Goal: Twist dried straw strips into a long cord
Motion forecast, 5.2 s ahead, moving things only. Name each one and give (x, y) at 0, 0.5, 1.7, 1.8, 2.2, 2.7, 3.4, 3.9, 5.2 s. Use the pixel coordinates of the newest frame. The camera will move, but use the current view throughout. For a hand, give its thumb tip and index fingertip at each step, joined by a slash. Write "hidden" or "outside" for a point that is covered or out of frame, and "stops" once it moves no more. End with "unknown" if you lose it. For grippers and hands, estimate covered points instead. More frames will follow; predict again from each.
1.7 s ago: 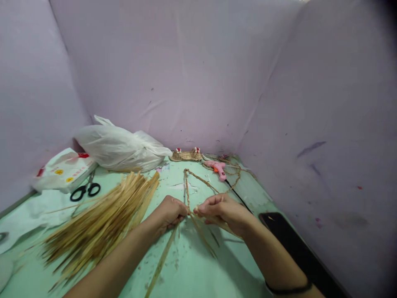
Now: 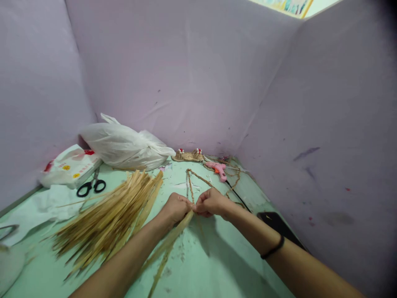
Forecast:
left hand: (193, 210)/(195, 212) (198, 210)/(190, 218) (204, 237)/(208, 233) (205, 230)/(202, 230) (198, 213)/(198, 216) (195, 214)/(196, 218) (196, 214)/(194, 216) (193, 222)/(192, 231) (196, 215)/(190, 213)
right hand: (193, 209)/(199, 210) (193, 209)/(201, 208) (198, 211)/(198, 210) (199, 211)/(199, 210) (196, 212)/(196, 209) (203, 216)/(201, 219) (197, 213)/(199, 218) (198, 214)/(196, 215) (199, 225)/(195, 231)

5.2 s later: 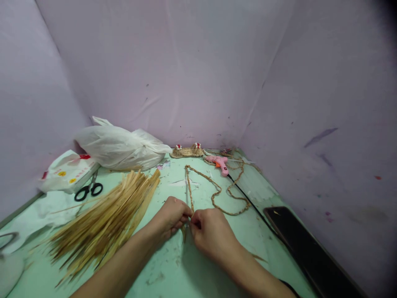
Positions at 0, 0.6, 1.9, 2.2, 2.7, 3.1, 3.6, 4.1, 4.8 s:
flat dried straw strip: (135, 220) (135, 220) (121, 239) (153, 242) (154, 249) (157, 244) (160, 255) (201, 258) (222, 260)
left hand: (190, 216)/(183, 214) (188, 218)/(189, 219) (154, 196)/(151, 200) (176, 225)/(175, 230) (181, 220)/(174, 228) (188, 216)/(183, 223) (186, 219)/(183, 219) (194, 220)/(184, 221) (199, 218)/(195, 219)
right hand: (194, 226)/(191, 232) (192, 217)/(194, 220) (191, 215)/(194, 220) (193, 216)/(194, 220) (191, 214)/(195, 219) (191, 214)/(194, 218) (191, 216)/(193, 218) (192, 215)/(193, 215) (192, 218)/(193, 221)

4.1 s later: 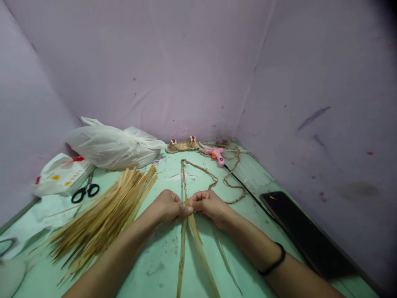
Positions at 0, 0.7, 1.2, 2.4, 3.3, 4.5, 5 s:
flat dried straw strip: (198, 247) (219, 246) (219, 245) (222, 236) hidden (196, 229) (199, 246)
left hand: (191, 211)/(181, 214) (195, 209)/(191, 210) (188, 208)/(183, 209) (189, 206)/(184, 208) (188, 206)/(184, 210) (179, 214)/(179, 216) (181, 216)/(174, 219)
right hand: (189, 207)/(190, 206) (189, 209)/(190, 212) (188, 206)/(191, 208) (189, 206)/(193, 204) (191, 212)/(188, 219) (188, 211)/(190, 216) (209, 261)/(213, 272)

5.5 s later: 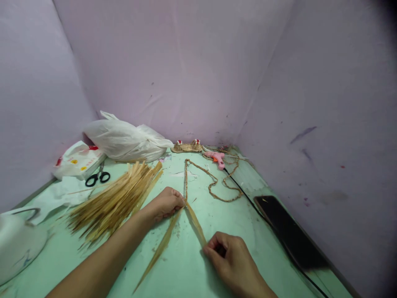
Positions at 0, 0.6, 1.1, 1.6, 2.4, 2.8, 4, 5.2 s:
flat dried straw strip: (198, 231) (204, 239) (194, 245) (204, 247) (219, 249) hidden (165, 277) (164, 250)
right hand: (207, 247)/(208, 256) (191, 197)/(189, 197) (186, 203)/(187, 205) (186, 204)/(186, 203) (189, 205)/(190, 211) (186, 219)/(183, 220) (188, 205)/(190, 208) (187, 219)/(187, 225)

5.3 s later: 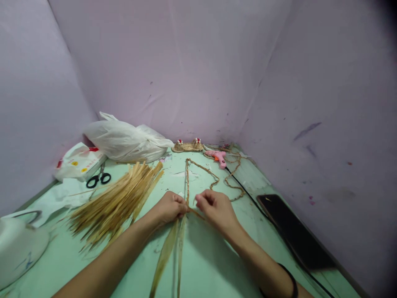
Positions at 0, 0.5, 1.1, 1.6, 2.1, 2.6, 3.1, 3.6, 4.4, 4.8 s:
flat dried straw strip: (166, 251) (158, 251) (199, 255) (202, 254) (207, 258) (224, 264) (228, 256) (225, 258) (227, 257) (230, 258)
flat dried straw strip: (123, 229) (123, 229) (123, 229) (123, 229) (123, 229) (123, 229) (123, 229) (123, 229) (126, 218) (151, 238)
left hand: (188, 211)/(184, 214) (185, 213)/(183, 220) (192, 206)/(190, 214) (190, 211)/(188, 215) (189, 213)/(182, 213) (189, 213)/(188, 215) (188, 213)/(186, 216) (163, 187)/(159, 192) (149, 190)/(152, 192) (172, 214)/(174, 218)
right hand: (194, 200)/(195, 209) (190, 209)/(191, 210) (190, 205)/(194, 209) (193, 210)/(192, 209) (193, 217)/(190, 223) (196, 231)/(193, 236) (191, 213)/(196, 215) (191, 211)/(194, 214) stops

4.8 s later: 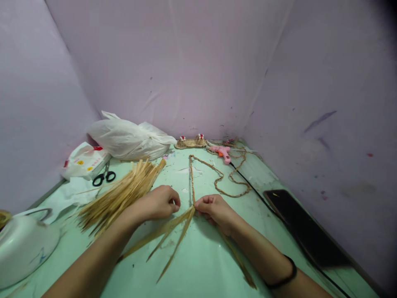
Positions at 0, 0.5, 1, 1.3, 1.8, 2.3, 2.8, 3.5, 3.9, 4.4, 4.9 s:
flat dried straw strip: (155, 234) (150, 232) (152, 242) (156, 244) (172, 251) (164, 251) (160, 250) (156, 248) (160, 250) (147, 245) (217, 257)
left hand: (176, 211)/(178, 214) (179, 210)/(178, 213) (185, 208)/(182, 213) (189, 213)/(182, 218) (191, 214)/(188, 216) (186, 215)/(182, 218) (182, 217)/(185, 216) (181, 217)/(185, 220) (191, 213)/(190, 219) (189, 209)/(188, 211) unknown

